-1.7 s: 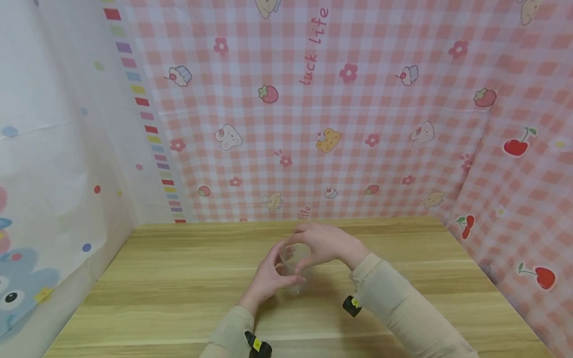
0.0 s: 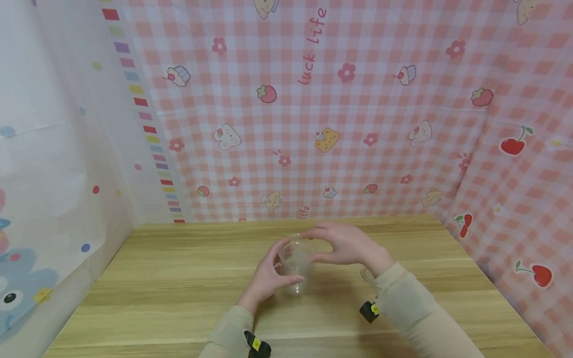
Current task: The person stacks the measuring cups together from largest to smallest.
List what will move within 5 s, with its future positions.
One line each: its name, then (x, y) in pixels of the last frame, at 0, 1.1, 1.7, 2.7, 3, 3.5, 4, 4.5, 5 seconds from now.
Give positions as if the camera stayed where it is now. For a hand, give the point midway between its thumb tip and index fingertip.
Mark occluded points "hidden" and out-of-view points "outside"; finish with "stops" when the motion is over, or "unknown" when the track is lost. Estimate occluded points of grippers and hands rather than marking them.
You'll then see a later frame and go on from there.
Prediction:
right hand: (304, 246) (322, 244) (333, 247) (352, 252) (357, 253) (362, 258) stops

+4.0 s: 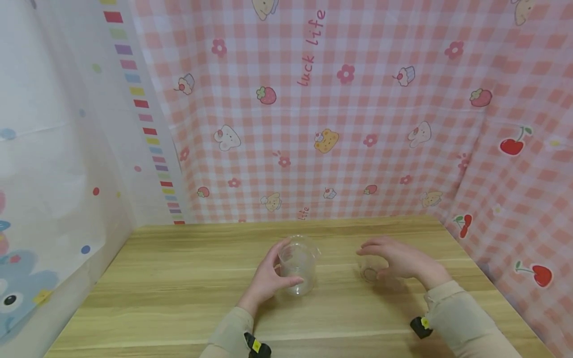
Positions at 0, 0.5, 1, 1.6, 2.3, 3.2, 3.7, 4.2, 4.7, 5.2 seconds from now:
small clear measuring cup: (372, 267) (372, 267) (372, 267) (372, 267) (371, 267) (370, 268) (367, 265) (363, 264) (359, 262) (354, 257)
right hand: (363, 260) (364, 260) (364, 259) (361, 258) (361, 260) (360, 260) (356, 258) (354, 255) (350, 252) (348, 247)

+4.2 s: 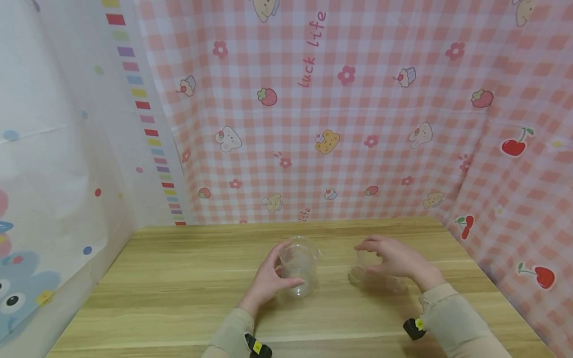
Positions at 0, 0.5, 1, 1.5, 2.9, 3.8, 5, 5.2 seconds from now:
small clear measuring cup: (364, 266) (360, 264) (355, 258) (353, 254) (347, 241) (336, 236) (311, 238) (309, 239)
right hand: (355, 256) (351, 253) (349, 248) (348, 244) (342, 231) (333, 227) (310, 230) (308, 232)

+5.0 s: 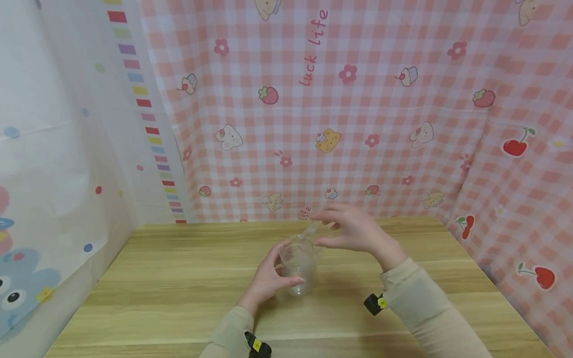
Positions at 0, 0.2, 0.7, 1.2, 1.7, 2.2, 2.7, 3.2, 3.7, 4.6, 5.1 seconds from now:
small clear measuring cup: (312, 237) (309, 238) (306, 243) (302, 248) (300, 251) (298, 254) (298, 257) (296, 258) stops
right hand: (311, 229) (308, 231) (304, 235) (301, 239) (298, 243) (295, 246) (293, 249) (292, 251) stops

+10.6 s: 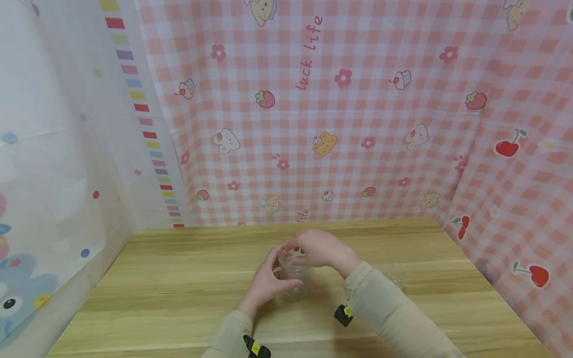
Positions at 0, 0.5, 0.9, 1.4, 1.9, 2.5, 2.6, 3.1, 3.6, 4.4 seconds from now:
right hand: (285, 253) (287, 252) (289, 250) (295, 245) (305, 244) (323, 243) (326, 244) (341, 246) (353, 253) (376, 264)

